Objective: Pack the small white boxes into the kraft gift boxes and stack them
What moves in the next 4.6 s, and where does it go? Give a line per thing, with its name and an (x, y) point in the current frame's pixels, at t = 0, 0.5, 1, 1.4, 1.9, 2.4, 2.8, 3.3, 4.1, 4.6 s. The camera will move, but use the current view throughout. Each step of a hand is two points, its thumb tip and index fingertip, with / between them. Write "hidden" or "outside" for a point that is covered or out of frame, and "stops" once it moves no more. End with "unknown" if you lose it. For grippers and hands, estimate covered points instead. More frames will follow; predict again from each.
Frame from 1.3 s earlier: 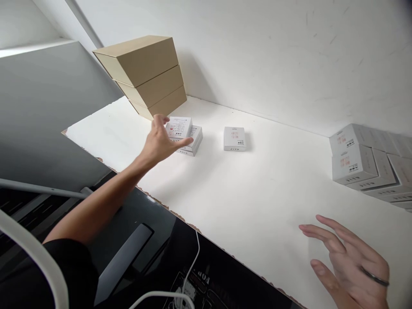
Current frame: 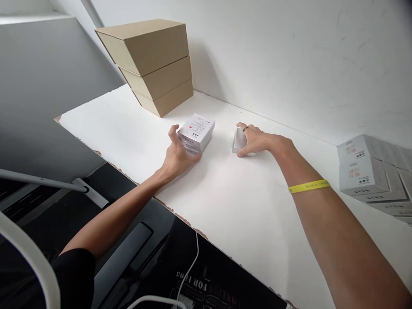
small white box: (239, 141) (247, 153) (251, 161) (256, 173) (201, 113) (203, 122) (200, 121) (202, 122) (198, 116) (198, 116)
small white box: (196, 130) (200, 131) (207, 133) stops
small white box: (196, 144) (200, 143) (207, 139) stops
small white box: (195, 152) (200, 149) (206, 151) stops
left hand: (199, 156)/(181, 128) (203, 152)/(183, 129) (231, 185)/(217, 152) (252, 194)/(229, 168) (202, 127)/(186, 107) (202, 145)/(197, 125) (202, 143)/(190, 122) (202, 144)/(195, 127) (201, 155)/(181, 130) (171, 154)/(160, 147)
right hand: (239, 156)/(236, 127) (236, 166)/(251, 146) (236, 178)/(265, 147) (229, 186)/(280, 172) (247, 191)/(280, 173) (252, 192)/(273, 176) (260, 199)/(278, 184) (258, 199)/(272, 183) (261, 199)/(278, 182) (390, 231)/outside

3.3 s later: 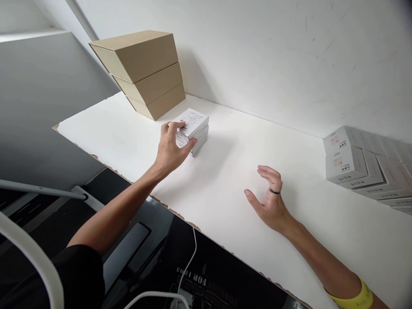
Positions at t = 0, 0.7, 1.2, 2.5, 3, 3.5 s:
left hand: (193, 143)/(185, 127) (194, 154)/(174, 132) (164, 154)/(154, 148) unknown
right hand: (247, 192)/(258, 175) (250, 191)/(263, 173) (368, 212)/outside unknown

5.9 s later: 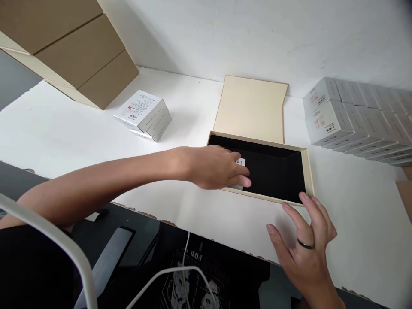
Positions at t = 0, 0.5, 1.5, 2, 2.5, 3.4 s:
small white box: (237, 173) (223, 173) hidden hidden hidden hidden
small white box: (138, 109) (168, 128) (236, 173) (238, 175) (225, 169) (225, 169)
right hand: (268, 221)/(280, 206) (261, 220)/(291, 206) (262, 218)/(289, 207) (261, 218)/(288, 206) (262, 218)/(289, 205) (261, 219)/(292, 207)

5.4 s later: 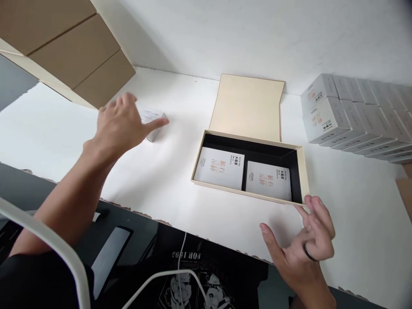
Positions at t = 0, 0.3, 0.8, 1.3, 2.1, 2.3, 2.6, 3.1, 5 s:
small white box: (220, 168) (220, 168) (220, 168) (220, 168) (227, 174) (229, 174) (232, 175) (237, 177) hidden
small white box: (154, 123) (146, 124) (168, 149) (186, 127) (276, 179) (276, 179) (268, 177) (265, 179) hidden
right hand: (261, 221)/(312, 219) (259, 220)/(307, 218) (259, 221)/(305, 217) (259, 221)/(306, 215) (268, 223)/(318, 220) (280, 224)/(302, 208) (257, 200)/(251, 182) (260, 195)/(262, 190) (299, 231)/(331, 188)

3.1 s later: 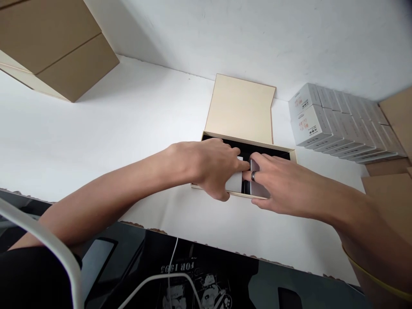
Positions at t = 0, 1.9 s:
left hand: (228, 197)/(236, 180) (224, 179)/(224, 122)
right hand: (256, 196)/(258, 191) (292, 229)/(321, 188)

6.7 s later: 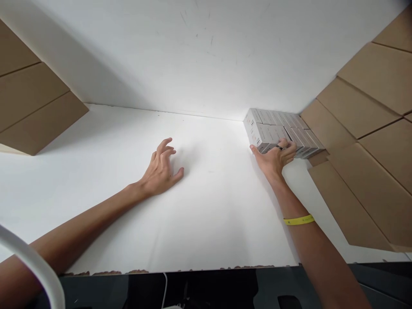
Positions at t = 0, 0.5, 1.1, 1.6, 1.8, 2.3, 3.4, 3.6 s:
bunch of four small white boxes: (268, 137) (268, 137) (268, 137) (256, 178) (243, 176) (245, 174) (238, 177) (237, 177)
left hand: (181, 168)/(177, 153) (181, 168)/(176, 153) (181, 168)/(177, 154) (182, 169)/(178, 154) (181, 169)/(178, 154) (182, 170)/(178, 155) (217, 210)/(219, 164) (227, 206)/(228, 162)
right hand: (250, 148)/(276, 141) (253, 146)/(280, 142) (251, 148)/(276, 140) (260, 200)/(260, 164) (249, 195)/(235, 170) (247, 193)/(256, 163) (238, 201)/(248, 170) (235, 205)/(247, 169)

